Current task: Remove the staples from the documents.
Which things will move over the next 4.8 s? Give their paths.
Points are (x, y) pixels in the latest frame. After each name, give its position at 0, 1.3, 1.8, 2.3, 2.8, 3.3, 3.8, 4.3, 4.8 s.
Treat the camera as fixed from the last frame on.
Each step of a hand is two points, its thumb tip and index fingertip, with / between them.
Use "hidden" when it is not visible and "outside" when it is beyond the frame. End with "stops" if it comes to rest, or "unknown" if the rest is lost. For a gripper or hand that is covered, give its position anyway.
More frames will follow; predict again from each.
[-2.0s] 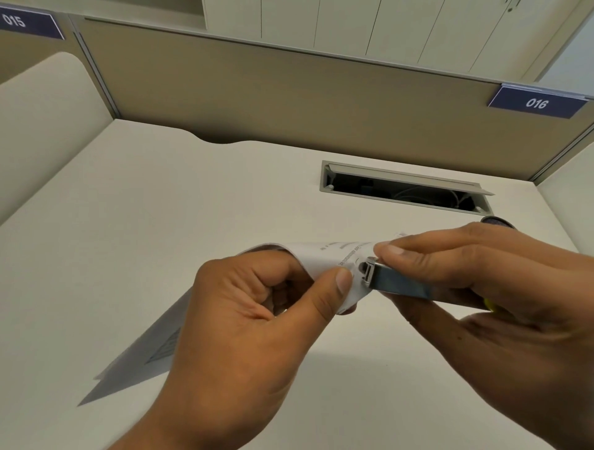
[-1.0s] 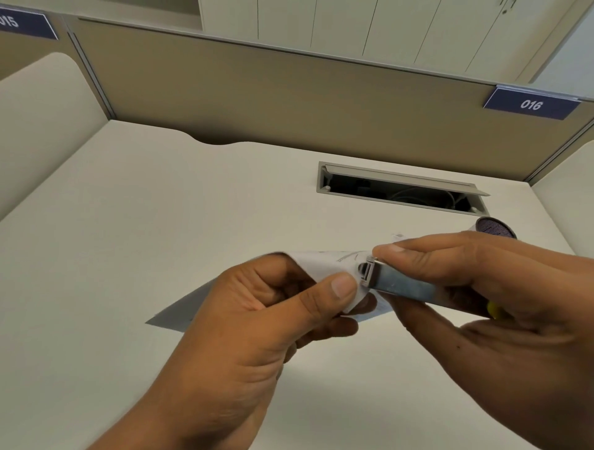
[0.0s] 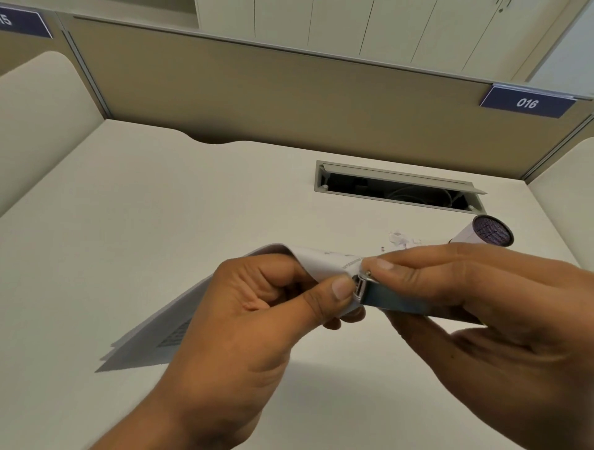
small metal stapler with yellow tips: hidden (428, 307) (435, 313) (424, 311) (429, 310) (422, 316) (398, 310) (377, 300) (433, 231)
stack of printed paper sheets: hidden (304, 262) (306, 263) (312, 265) (305, 266) (306, 265) (312, 269) (326, 268) (300, 251)

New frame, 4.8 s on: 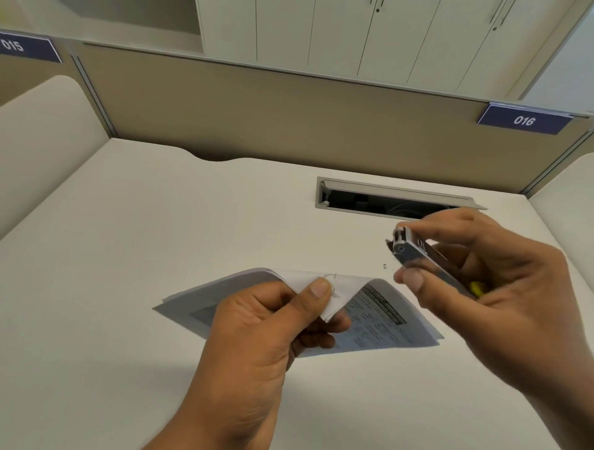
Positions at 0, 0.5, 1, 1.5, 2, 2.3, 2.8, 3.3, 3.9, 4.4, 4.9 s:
small metal stapler with yellow tips: (434, 264) (372, 225) (342, 228) stops
stack of printed paper sheets: (302, 286) (282, 250) (295, 239) (294, 236) (314, 237) (372, 278) (398, 338) (374, 418) (350, 395) (375, 377) (387, 399)
left hand: (333, 292)/(349, 303) (311, 256)/(326, 267) (309, 246)/(318, 258) (311, 238)/(318, 246) (334, 227)/(344, 241) (354, 226)/(342, 267) (394, 323)/(385, 275) (395, 329)/(390, 326) (356, 294)/(380, 285) (394, 322)/(399, 268) (412, 353)/(421, 288)
right hand: (394, 274)/(403, 230) (353, 227)/(356, 216) (339, 232)/(334, 224) (332, 235)/(331, 221) (360, 241)/(358, 223) (398, 242)/(393, 238) (409, 271)/(401, 266) (410, 307)/(408, 293) (412, 303)/(414, 290) (392, 291)/(386, 277) (394, 305)/(407, 315)

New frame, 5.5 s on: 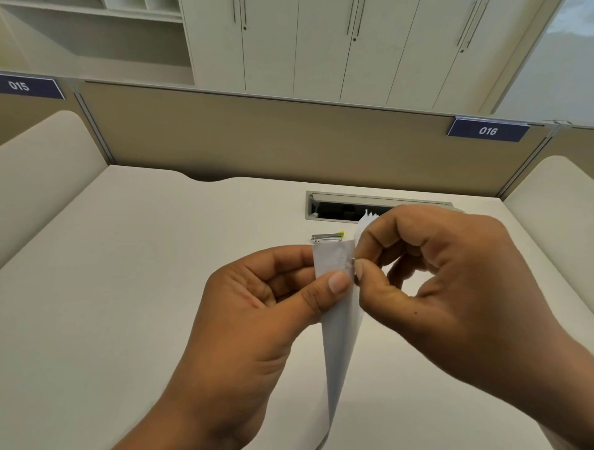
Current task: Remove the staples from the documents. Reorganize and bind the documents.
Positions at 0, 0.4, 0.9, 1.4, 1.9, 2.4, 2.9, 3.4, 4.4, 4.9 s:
stack of printed paper sheets: (341, 329) (339, 324) (327, 355) (299, 297) (335, 277) (343, 256) (327, 280) (330, 330) (341, 247) (335, 249)
left hand: (351, 291)/(346, 246) (346, 287)/(345, 251) (348, 283)/(351, 262) (314, 265)/(310, 242) (335, 249)/(324, 236) (341, 241)/(324, 234) (316, 244)/(307, 239) (267, 296)/(273, 295) (307, 228)/(306, 215) (304, 230)/(298, 211)
right hand: (350, 268)/(352, 271) (343, 268)/(345, 269) (349, 285)/(363, 292) (398, 236)/(406, 239) (413, 271)/(412, 269) (420, 269)/(419, 264) (367, 320)/(352, 288) (374, 314)/(359, 311) (370, 247)/(369, 230) (361, 255)/(362, 231)

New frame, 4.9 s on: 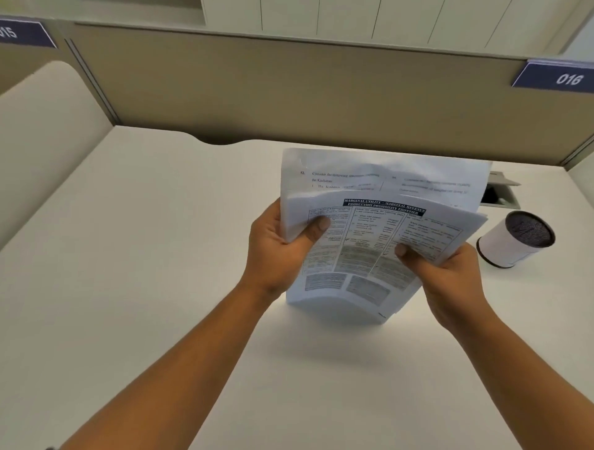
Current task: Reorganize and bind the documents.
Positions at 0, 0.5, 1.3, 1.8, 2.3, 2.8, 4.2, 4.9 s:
stack of printed paper sheets: (367, 239) (363, 240) (369, 240) (374, 221) (359, 254) (367, 241) (358, 248) (359, 243)
left hand: (327, 215)/(321, 191) (318, 202)/(323, 175) (318, 217)/(327, 205) (333, 224)/(328, 193) (324, 230)/(322, 193) (338, 227)/(334, 197) (329, 233)/(331, 213) (331, 244)/(331, 220)
right hand: (399, 248)/(403, 218) (403, 244)/(399, 220) (420, 224)/(410, 205) (398, 236)/(411, 202) (386, 257)/(389, 228) (402, 237)/(409, 206) (377, 257)/(382, 228) (373, 264)/(381, 235)

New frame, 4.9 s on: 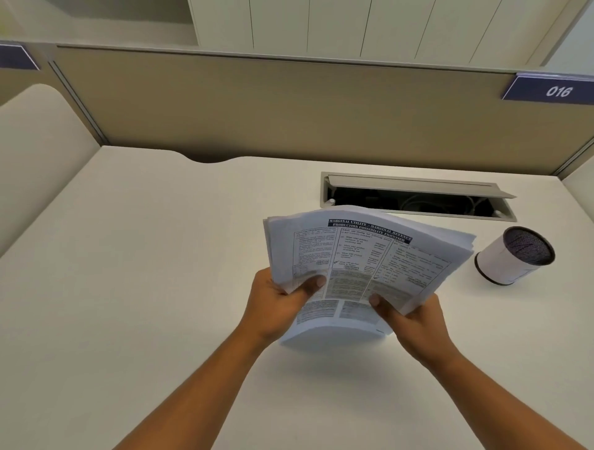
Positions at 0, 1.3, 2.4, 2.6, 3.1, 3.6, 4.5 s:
small metal stapler with yellow tips: (347, 231) (347, 231) (347, 231) (347, 231) (346, 233) (354, 222) (304, 252)
stack of printed paper sheets: (353, 274) (341, 333) (325, 340) (322, 340) (316, 341) stops
left hand: (322, 275)/(322, 249) (290, 259)/(297, 261) (281, 267)/(279, 266) (276, 265)/(276, 262) (272, 272)/(272, 267) (273, 271)/(273, 266) (278, 272)/(274, 271)
right hand: (368, 294)/(375, 265) (379, 305)/(367, 309) (365, 321)/(359, 323) (364, 316)/(366, 326) (356, 247)/(361, 222) (352, 230)/(358, 215) (294, 267)/(286, 246)

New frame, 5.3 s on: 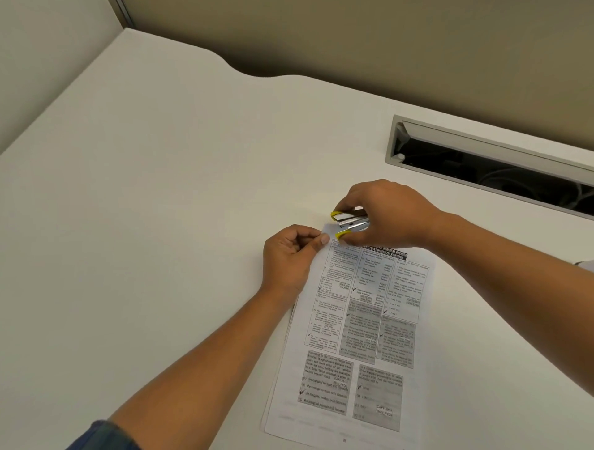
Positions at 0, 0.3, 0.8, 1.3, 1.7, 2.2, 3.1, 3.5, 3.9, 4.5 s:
small metal stapler with yellow tips: (354, 225) (353, 221) (355, 219) (360, 211) (357, 221) (351, 243) (347, 232) (358, 229) (393, 201) (403, 200)
right hand: (338, 236)/(333, 210) (337, 235)/(335, 210) (340, 234)/(335, 208) (335, 228)/(343, 212) (338, 234)/(338, 212) (335, 261)/(330, 233) (330, 242)/(326, 231) (342, 246)/(336, 217) (392, 213)/(389, 186) (421, 217)/(412, 195)

